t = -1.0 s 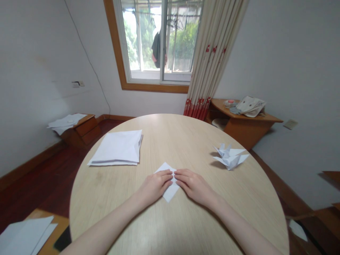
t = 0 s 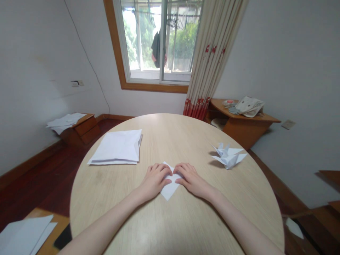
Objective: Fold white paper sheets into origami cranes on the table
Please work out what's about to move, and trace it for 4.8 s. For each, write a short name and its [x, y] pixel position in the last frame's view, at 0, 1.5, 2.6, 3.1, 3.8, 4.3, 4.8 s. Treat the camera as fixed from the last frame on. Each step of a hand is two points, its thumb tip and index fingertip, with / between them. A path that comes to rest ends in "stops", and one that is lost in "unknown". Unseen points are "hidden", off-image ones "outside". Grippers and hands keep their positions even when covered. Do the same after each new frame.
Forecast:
folded white paper sheet: [168, 181] [170, 180] [169, 174] [173, 176] [169, 174] [171, 172] [175, 175]
left hand: [170, 179]/[172, 176] [172, 182]/[176, 179] [166, 179]/[170, 180] [171, 184]/[168, 183] [170, 182]/[168, 171] [167, 179]/[169, 175] [165, 179]/[173, 179]

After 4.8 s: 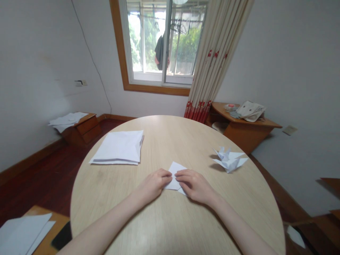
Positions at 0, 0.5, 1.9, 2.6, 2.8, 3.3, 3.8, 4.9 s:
right hand: [181, 182]/[174, 182] [179, 189]/[173, 182] [178, 180]/[178, 182] [178, 179]/[177, 179] [179, 179]/[179, 178] [184, 179]/[185, 175] [183, 180]/[176, 180] [172, 190]/[169, 182]

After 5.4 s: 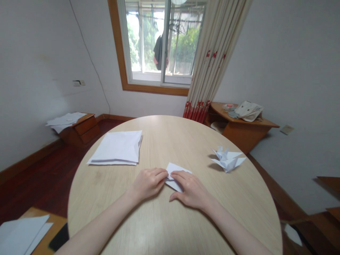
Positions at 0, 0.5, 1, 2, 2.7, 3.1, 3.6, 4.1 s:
folded white paper sheet: [175, 176] [175, 173] [172, 171] [174, 174] [170, 181] stops
left hand: [163, 177]/[169, 176] [164, 174]/[170, 168] [167, 174]/[165, 160] [166, 169]/[167, 172] [162, 171]/[163, 172] [163, 172]/[166, 170] [164, 176]/[170, 176] [165, 177]/[170, 176]
right hand: [168, 201]/[168, 178] [176, 181]/[170, 177] [181, 174]/[174, 172] [185, 174]/[179, 168] [179, 175]/[173, 171] [179, 175]/[172, 173] [178, 178]/[170, 176] [176, 181]/[169, 176]

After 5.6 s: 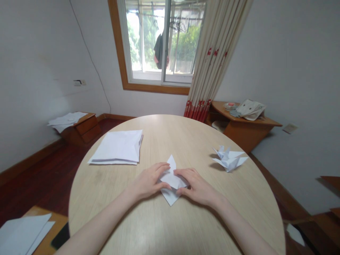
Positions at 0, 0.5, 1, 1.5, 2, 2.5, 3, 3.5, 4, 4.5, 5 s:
folded white paper sheet: [172, 181] [172, 179] [173, 178] [172, 177] [172, 174] [172, 174] [172, 174] [172, 174] [172, 174] [173, 173] [175, 173]
left hand: [171, 185]/[172, 169] [174, 192]/[170, 159] [176, 194]/[172, 161] [175, 194]/[171, 170] [174, 191]/[172, 172] [174, 187]/[170, 174] [173, 187]/[169, 173] [172, 187]/[168, 174] [172, 186]/[171, 172] [169, 184]/[174, 175] [170, 184]/[174, 181]
right hand: [175, 193]/[172, 174] [178, 180]/[179, 172] [186, 171]/[179, 168] [183, 172]/[175, 162] [179, 175]/[172, 169] [178, 176]/[172, 174] [178, 177]/[172, 174] [178, 176]/[175, 177] [178, 176]/[174, 177] [185, 181]/[177, 180] [183, 181]/[181, 183]

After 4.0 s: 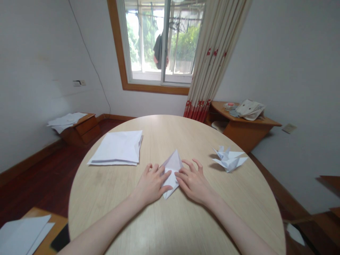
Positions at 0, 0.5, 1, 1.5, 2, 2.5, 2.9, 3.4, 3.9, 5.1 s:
left hand: [172, 186]/[171, 172] [169, 185]/[174, 175] [170, 184]/[174, 181] [174, 188]/[169, 184] [170, 188]/[168, 181] [169, 186]/[168, 181] [169, 186]/[170, 180] [169, 187]/[174, 180] [163, 178]/[173, 178] [166, 180]/[170, 181]
right hand: [178, 177]/[174, 177] [185, 182]/[177, 180] [183, 181]/[181, 184] [181, 182]/[181, 186] [179, 181]/[178, 185] [178, 181]/[176, 182] [180, 178]/[177, 179] [180, 176]/[177, 176] [180, 176]/[178, 177] [178, 182]/[173, 179]

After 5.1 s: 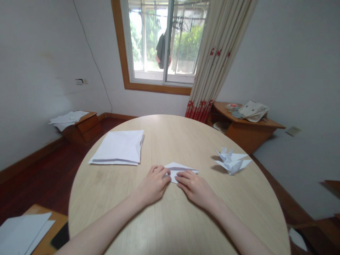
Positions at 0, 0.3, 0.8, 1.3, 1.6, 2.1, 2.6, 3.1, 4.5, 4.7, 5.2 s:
left hand: [167, 181]/[172, 182] [165, 182]/[169, 183] [164, 182]/[165, 184] [166, 179]/[165, 181] [167, 180]/[163, 183] [165, 177]/[168, 176] [167, 177]/[173, 168] [170, 181]/[173, 171] [169, 185]/[175, 177] [169, 186]/[175, 180] [169, 186]/[173, 185]
right hand: [179, 183]/[174, 180] [184, 183]/[180, 183] [190, 183]/[188, 185] [184, 181]/[181, 183] [183, 182]/[180, 185] [184, 179]/[179, 182] [181, 180]/[174, 170] [180, 181]/[173, 170] [177, 184]/[171, 171] [178, 185]/[171, 174] [179, 186]/[171, 184]

